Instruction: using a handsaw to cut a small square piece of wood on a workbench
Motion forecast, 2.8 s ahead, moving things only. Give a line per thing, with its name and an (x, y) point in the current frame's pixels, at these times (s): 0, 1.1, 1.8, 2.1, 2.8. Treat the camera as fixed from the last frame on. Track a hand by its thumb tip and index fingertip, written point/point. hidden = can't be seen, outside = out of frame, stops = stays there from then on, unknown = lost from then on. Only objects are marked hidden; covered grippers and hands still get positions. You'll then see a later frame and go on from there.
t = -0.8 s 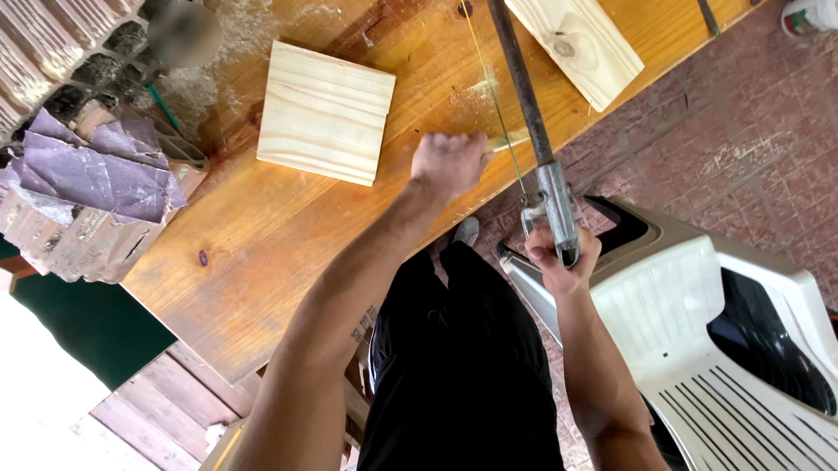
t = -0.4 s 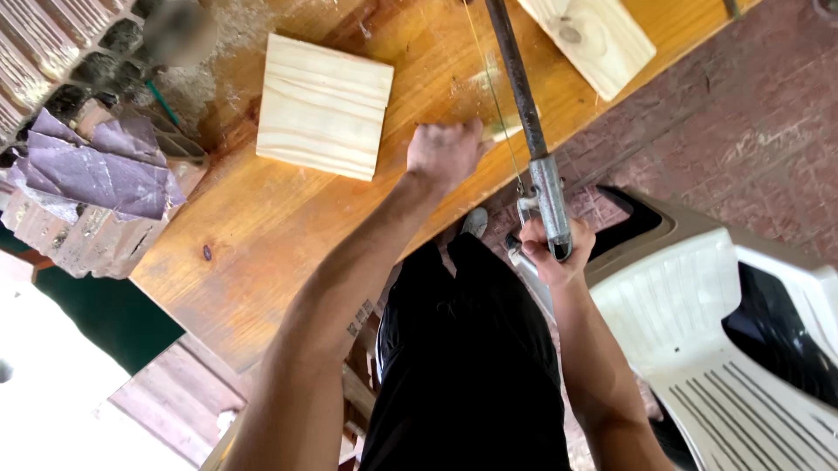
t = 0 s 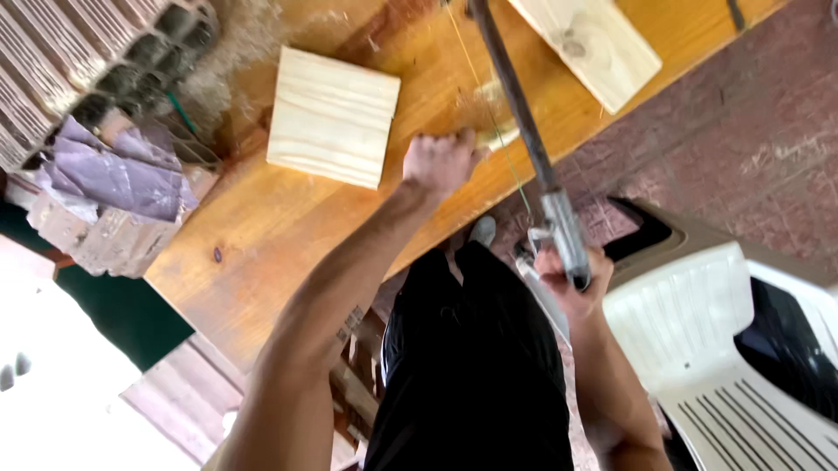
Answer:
metal-framed hacksaw: (528, 133) (552, 159) (541, 203) (534, 210) (526, 210)
small square wood piece with a dark knot: (474, 144) (492, 155) (489, 174) stops
left hand: (482, 161)/(462, 156) (480, 170)/(479, 172) (485, 199)/(484, 191) (486, 211)/(483, 203) (479, 173)/(472, 141)
right hand: (533, 279)/(552, 284) (575, 291)/(596, 310) (550, 333)/(557, 333) (520, 325)/(523, 316) (505, 306)/(504, 302)

